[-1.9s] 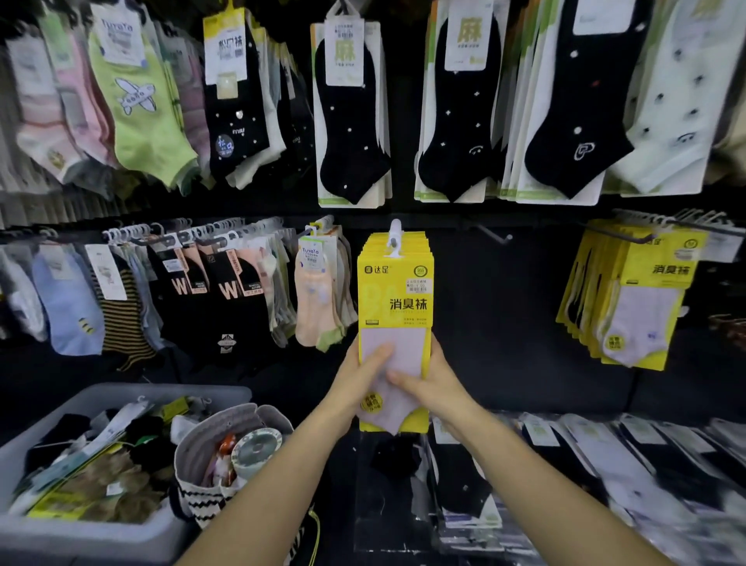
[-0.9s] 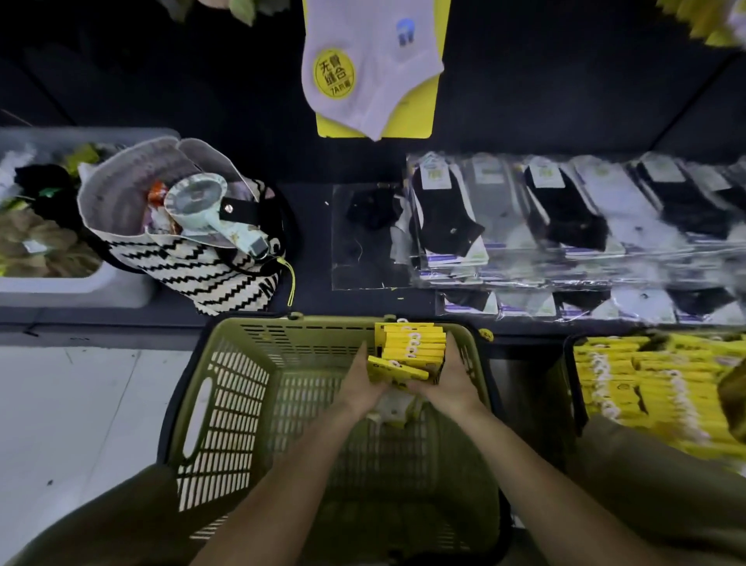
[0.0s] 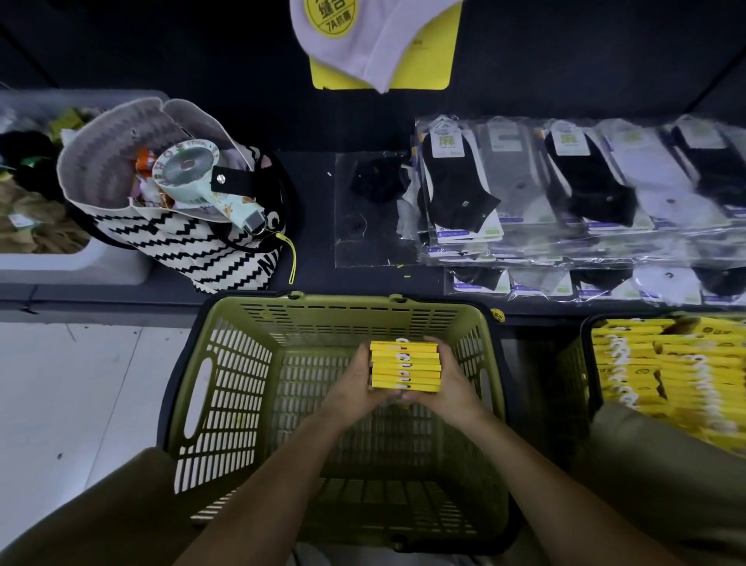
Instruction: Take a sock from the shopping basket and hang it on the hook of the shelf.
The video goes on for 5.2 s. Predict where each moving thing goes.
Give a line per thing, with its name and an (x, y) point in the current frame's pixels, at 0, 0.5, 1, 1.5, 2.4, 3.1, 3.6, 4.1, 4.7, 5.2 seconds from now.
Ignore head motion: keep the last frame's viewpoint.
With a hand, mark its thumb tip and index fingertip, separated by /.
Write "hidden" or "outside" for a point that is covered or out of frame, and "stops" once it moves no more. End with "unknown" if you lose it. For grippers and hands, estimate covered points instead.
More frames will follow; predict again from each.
cream socks on yellow card: (404, 383) (376, 385) (400, 365) (390, 297) outside outside hidden hidden hidden hidden
cream socks on yellow card: hidden hidden hidden hidden (211, 81) (130, 29) outside outside outside outside
pale pink socks on yellow card: hidden hidden hidden hidden hidden hidden hidden hidden (190, 48) outside
left hand: (402, 390)/(384, 345) (385, 336)/(358, 308) (404, 270)/(357, 218) (380, 120)/(317, 54) outside outside unknown
right hand: (400, 397)/(424, 339) (389, 339)/(420, 313) (434, 239)/(442, 222) outside unknown

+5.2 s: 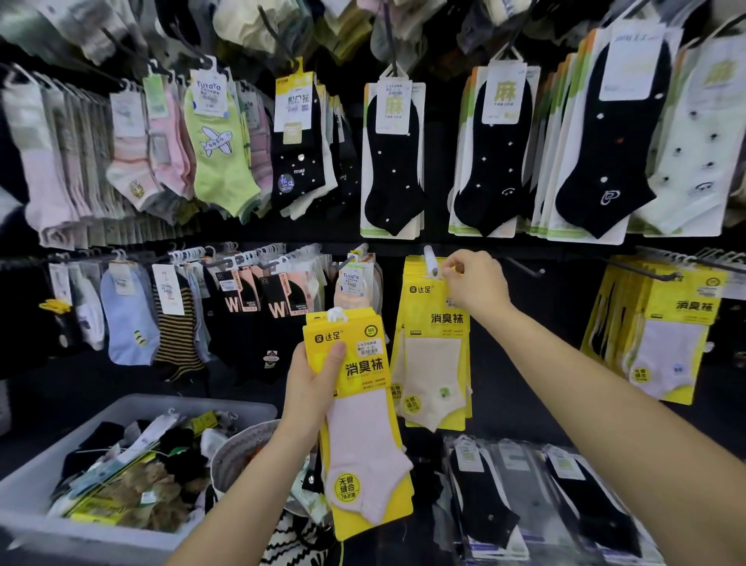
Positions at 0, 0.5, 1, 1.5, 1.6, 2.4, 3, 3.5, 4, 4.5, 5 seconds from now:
cream socks on yellow card: (432, 352) (453, 360) hidden hidden hidden hidden hidden hidden hidden hidden hidden
pale pink socks on yellow card: (359, 422) (413, 419) (430, 416) (418, 372) (421, 373) (457, 373) hidden hidden hidden hidden hidden
cream socks on yellow card: hidden hidden hidden (356, 438) (345, 438) (427, 433) (453, 419) (440, 372) (464, 377) (464, 377) hidden
grey socks on yellow card: hidden hidden hidden hidden hidden hidden hidden (364, 424) (378, 422) (422, 414) (442, 406)
left hand: (338, 343)/(333, 340) (391, 337)/(388, 331) (404, 332)/(414, 321) (328, 352)/(329, 353) (319, 353)/(322, 355) (393, 345)/(388, 330) (393, 339)/(407, 328) (331, 348)/(340, 348) (353, 338)/(361, 333) (399, 341)/(403, 325) (388, 333)/(404, 313)
right hand: (446, 264)/(444, 270) (411, 317)/(426, 307) (441, 287)/(439, 296) (445, 262)/(443, 271) (444, 266)/(442, 274) (411, 318)/(418, 309) (442, 292)/(441, 302) (442, 260)/(444, 273) (407, 287)/(423, 286) (424, 311)/(434, 305) (444, 288)/(444, 298)

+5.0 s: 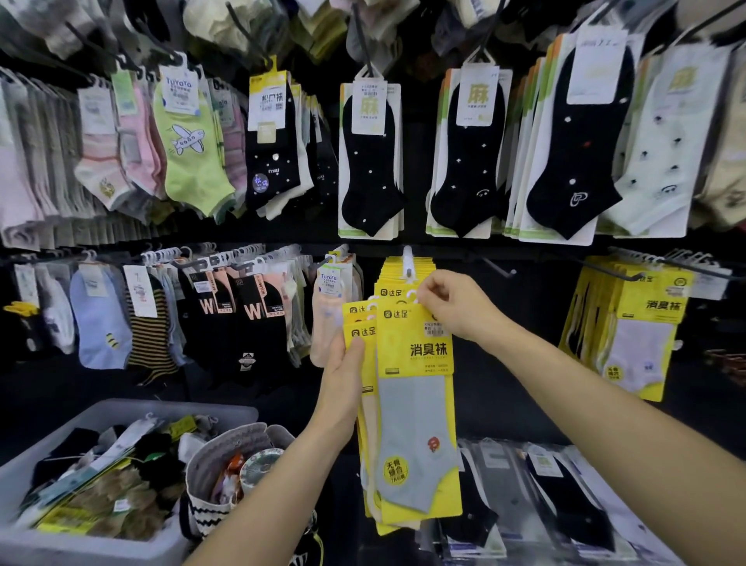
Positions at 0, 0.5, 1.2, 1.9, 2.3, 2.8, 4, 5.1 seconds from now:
grey socks on yellow card: (415, 406) (414, 374) hidden hidden hidden hidden hidden hidden
cream socks on yellow card: hidden (325, 421) (393, 412) (411, 407) (403, 369) (416, 369) hidden hidden
white socks on yellow card: hidden hidden hidden hidden (336, 417) (353, 405) (410, 368) hidden
black socks on yellow card: hidden hidden hidden hidden hidden hidden (344, 413) (408, 368)
left hand: (361, 334)/(377, 313) (290, 343)/(302, 342) (358, 325)/(364, 314) (360, 339)/(369, 326) (316, 348)/(324, 344) (342, 335)/(337, 328) (334, 345)/(337, 344) (393, 325)/(369, 318)
right hand: (418, 289)/(418, 299) (418, 265)/(419, 277) (386, 313)/(416, 294) (425, 278)/(424, 288) (415, 260)/(410, 268) (373, 285)/(385, 297) (413, 266)/(414, 270) (419, 277)/(433, 265)

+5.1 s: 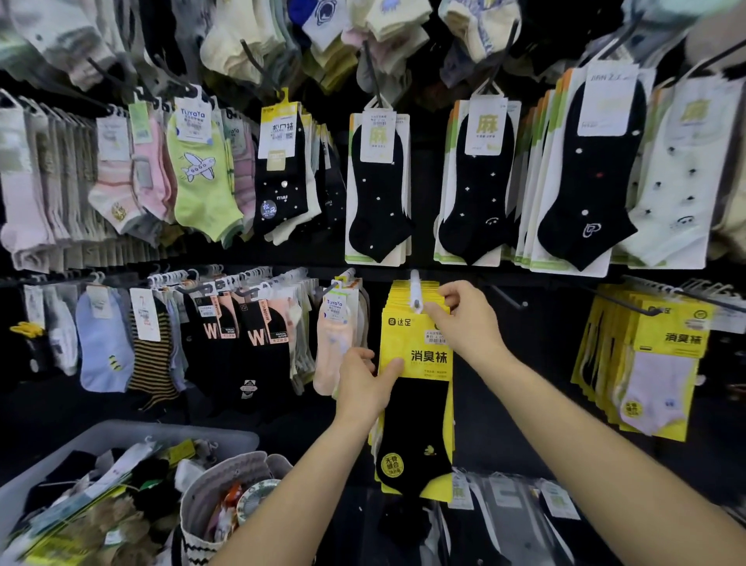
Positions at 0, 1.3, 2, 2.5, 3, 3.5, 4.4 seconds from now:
black socks on yellow card: (415, 403) (411, 403) (409, 413) (408, 408) (407, 403) (404, 414) (414, 402)
left hand: (400, 356)/(375, 347) (405, 384)/(403, 372) (398, 404)/(392, 398) (403, 405)/(392, 401) (402, 399)/(386, 400) (394, 404)/(390, 403) (414, 396)/(407, 380)
right hand: (427, 307)/(441, 294) (405, 419)/(436, 376) (406, 444)/(428, 419) (407, 442)/(431, 409) (398, 434)/(429, 400) (398, 439)/(426, 408) (402, 429)/(421, 385)

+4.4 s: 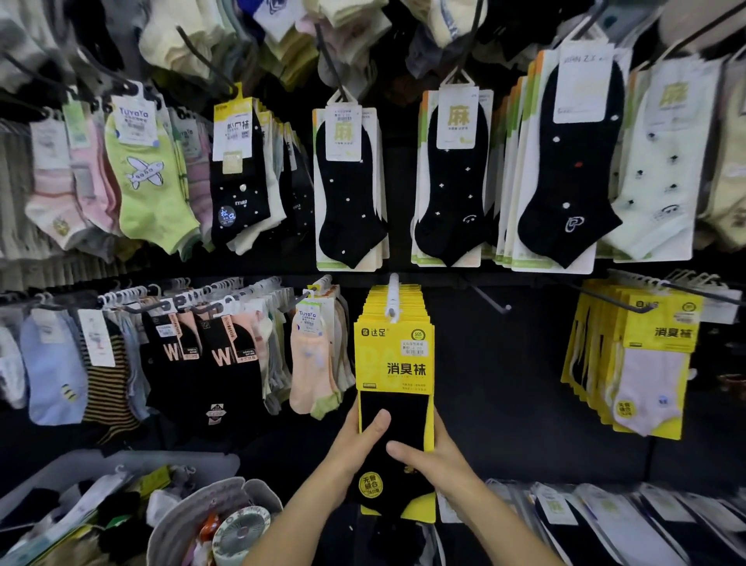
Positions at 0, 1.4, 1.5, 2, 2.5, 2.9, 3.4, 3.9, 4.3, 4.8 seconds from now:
black socks on yellow card: (395, 418) (393, 424) (395, 423) (401, 418) (405, 431) (424, 432) (438, 431) (417, 428) (400, 419) (395, 419)
left hand: (393, 413)/(388, 394) (351, 442)/(388, 457) (357, 441)/(395, 457) (359, 411)/(373, 411) (367, 422)/(372, 422) (354, 442)/(362, 444) (346, 436)/(342, 433) (363, 449)/(370, 464) (352, 419)/(369, 430) (350, 376)/(391, 387)
right hand: (382, 451)/(403, 398) (389, 503)/(416, 461) (395, 501)/(423, 454) (453, 421)/(434, 414) (397, 471)/(411, 434) (423, 480)/(420, 441) (443, 478)/(429, 456) (413, 481)/(411, 448) (392, 465)/(406, 418) (380, 416)/(412, 376)

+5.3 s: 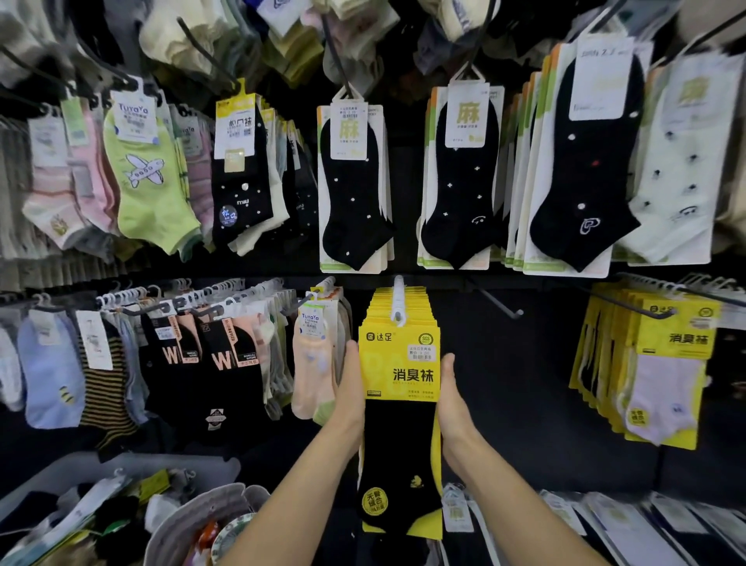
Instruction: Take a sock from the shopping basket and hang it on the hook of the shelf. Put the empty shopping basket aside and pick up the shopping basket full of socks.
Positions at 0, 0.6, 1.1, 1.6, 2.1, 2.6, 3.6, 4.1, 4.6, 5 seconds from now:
black socks on yellow card: (400, 427) (401, 424) (396, 424) (393, 457) stops
left hand: (358, 337)/(398, 345) (383, 336)/(365, 308) (376, 395)/(383, 387) (325, 564)/(319, 555) outside outside outside outside outside outside
right hand: (442, 355)/(398, 368) (414, 334)/(421, 310) (410, 424)/(425, 385) outside outside outside outside outside outside outside

